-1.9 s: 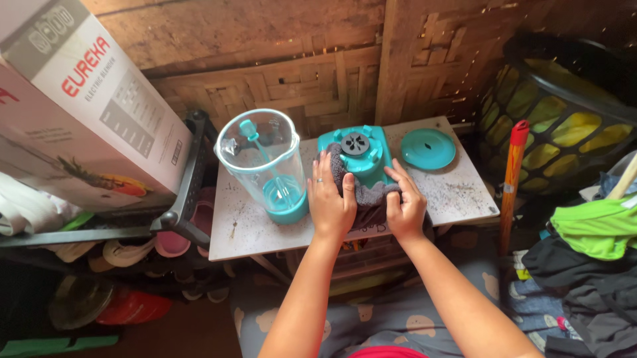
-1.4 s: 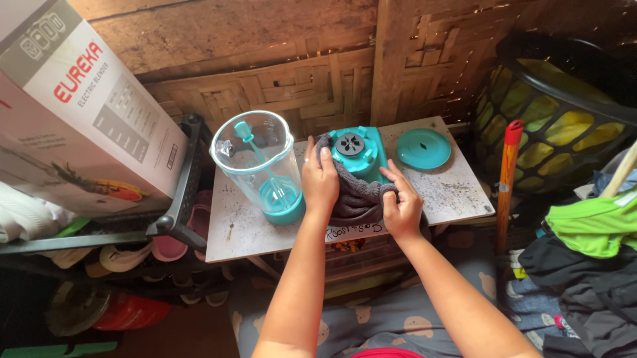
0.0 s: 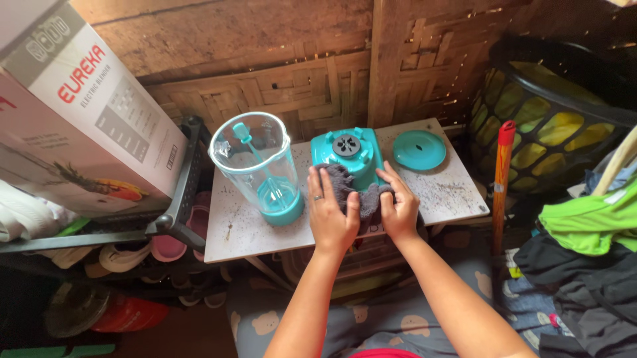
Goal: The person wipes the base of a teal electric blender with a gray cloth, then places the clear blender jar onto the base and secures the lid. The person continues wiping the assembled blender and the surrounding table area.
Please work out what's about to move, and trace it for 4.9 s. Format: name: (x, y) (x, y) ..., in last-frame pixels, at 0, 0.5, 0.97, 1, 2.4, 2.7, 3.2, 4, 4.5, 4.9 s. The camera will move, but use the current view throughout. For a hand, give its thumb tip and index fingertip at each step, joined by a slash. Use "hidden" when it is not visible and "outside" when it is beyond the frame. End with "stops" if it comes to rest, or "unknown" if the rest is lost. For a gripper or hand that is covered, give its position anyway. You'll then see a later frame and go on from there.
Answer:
gray cloth: (359, 195) (356, 206) (358, 201) (358, 203) (353, 214) (365, 211) (346, 194) (345, 198) (354, 205) (352, 195)
left hand: (354, 193)/(321, 170) (336, 199)/(310, 184) (325, 167)/(307, 156) (325, 170)/(308, 158) (326, 193)/(312, 178) (325, 199)/(318, 186) (331, 202)/(319, 185) (334, 203)/(320, 188) stops
right hand: (387, 191)/(379, 170) (387, 192)/(379, 171) (389, 192)/(380, 171) (389, 192)/(380, 171) (388, 190)/(380, 171) (411, 173)/(424, 181) (350, 193)/(371, 154) (347, 159)/(355, 140) (375, 194)/(376, 165) (377, 156)/(381, 132)

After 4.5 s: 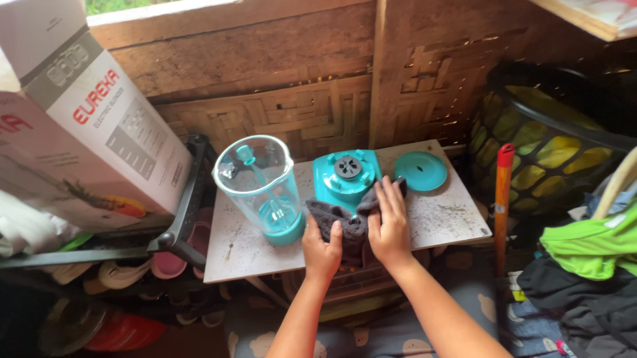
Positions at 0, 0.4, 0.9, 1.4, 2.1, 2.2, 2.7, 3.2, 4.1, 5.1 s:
gray cloth: (355, 223) (353, 213) (347, 215) (353, 200) (361, 206) (361, 199) (358, 204) (369, 199) (366, 218) (373, 206)
left hand: (337, 222)/(325, 207) (337, 220)/(324, 206) (327, 212)/(320, 195) (339, 172)/(323, 147) (340, 188)/(325, 169) (342, 191)/(316, 171) (347, 192)/(319, 173) (375, 194)/(356, 162) (348, 177)/(319, 161) (353, 179)/(323, 162)
right hand: (376, 212)/(378, 183) (378, 176)/(382, 152) (359, 181)/(356, 163) (360, 182)/(356, 163) (386, 177)/(396, 155) (387, 162)/(391, 139) (369, 174)/(375, 154) (387, 196)/(383, 183) (373, 165)/(373, 149) (369, 144)/(359, 140)

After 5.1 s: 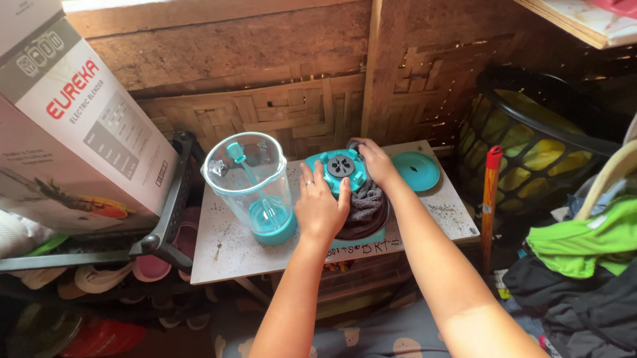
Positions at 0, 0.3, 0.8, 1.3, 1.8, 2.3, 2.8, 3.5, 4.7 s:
gray cloth: (364, 207) (362, 222) (359, 221) (362, 207) (367, 224) (373, 230) (358, 197) (368, 209) (370, 221)
right hand: (361, 144)/(351, 140) (374, 174)/(375, 158) (361, 166)/(359, 145) (351, 143)/(346, 149) (374, 164)/(371, 172) (388, 180)/(388, 159) (349, 188)/(370, 157) (363, 147)/(363, 129) (364, 148)/(359, 135)

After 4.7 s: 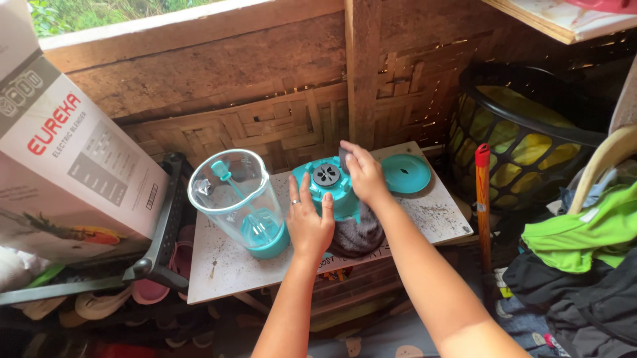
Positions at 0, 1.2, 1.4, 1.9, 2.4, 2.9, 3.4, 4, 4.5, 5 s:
gray cloth: (360, 227) (362, 234) (364, 234) (359, 245) (357, 236) (360, 239) (346, 208) (352, 232) (332, 211) (314, 211)
left hand: (328, 194)/(305, 174) (326, 194)/(303, 175) (326, 195)/(304, 176) (325, 195)/(291, 178) (328, 207)/(292, 185) (345, 221)/(293, 189) (319, 235)/(294, 210) (324, 254)/(313, 232) (304, 250)/(269, 243) (220, 239)/(200, 220)
right hand: (349, 155)/(344, 142) (358, 173)/(359, 159) (369, 169)/(363, 159) (364, 208)/(372, 184) (354, 176)/(356, 164) (367, 236)/(361, 212) (328, 237)/(312, 215) (335, 285)/(329, 248) (330, 207)/(322, 180) (318, 203)/(319, 178)

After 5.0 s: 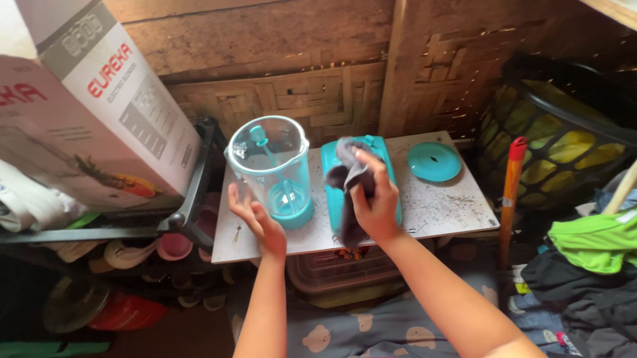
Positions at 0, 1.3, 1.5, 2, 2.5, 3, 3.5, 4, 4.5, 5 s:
gray cloth: (350, 189) (312, 225) (327, 222) (402, 169) (416, 165) (409, 167) (389, 182) (396, 202) (389, 199) (377, 200)
clear blender jar with teal bottom: (277, 174) (281, 171) (289, 157) (343, 99) (375, 98) (365, 103) (366, 100) stops
left hand: (254, 207)/(233, 189) (247, 180)/(265, 167) (248, 167)/(270, 156) (289, 108)/(318, 105) (320, 103)/(347, 104) (318, 109)/(344, 109) (321, 116)/(348, 114) (323, 118)/(350, 117) (321, 118)/(348, 114) (309, 149)/(336, 142)
right hand: (354, 182)/(360, 157) (308, 212)/(322, 178) (325, 212)/(336, 179) (404, 165)/(418, 122) (412, 152)/(423, 114) (403, 160)/(410, 124) (366, 178)/(392, 141) (381, 178)/(386, 136) (374, 197)/(393, 162) (359, 230)/(351, 198)

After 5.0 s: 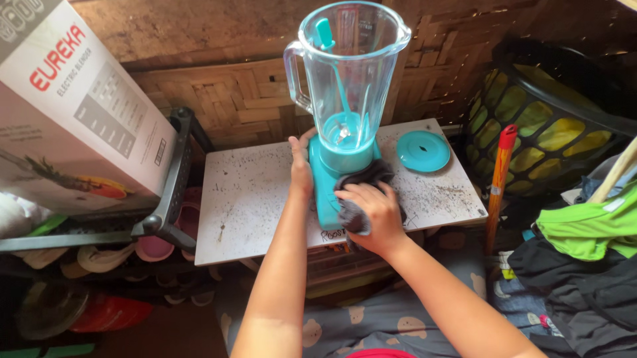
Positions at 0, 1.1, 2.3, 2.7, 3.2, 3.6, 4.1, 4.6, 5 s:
gray cloth: (365, 194) (330, 194) (351, 199) (345, 168) (336, 188) (336, 174) (332, 183) (341, 193) (340, 199)
left hand: (291, 141)/(320, 131) (291, 198)/(295, 197) (337, 198)/(334, 177) (342, 145)/(303, 126) (319, 172)/(305, 153) (315, 132)/(313, 122) (316, 152)/(309, 137) (320, 137)/(318, 122) (353, 196)/(320, 171)
right hand: (347, 226)/(338, 194) (326, 177)/(330, 151) (374, 167)/(384, 146) stops

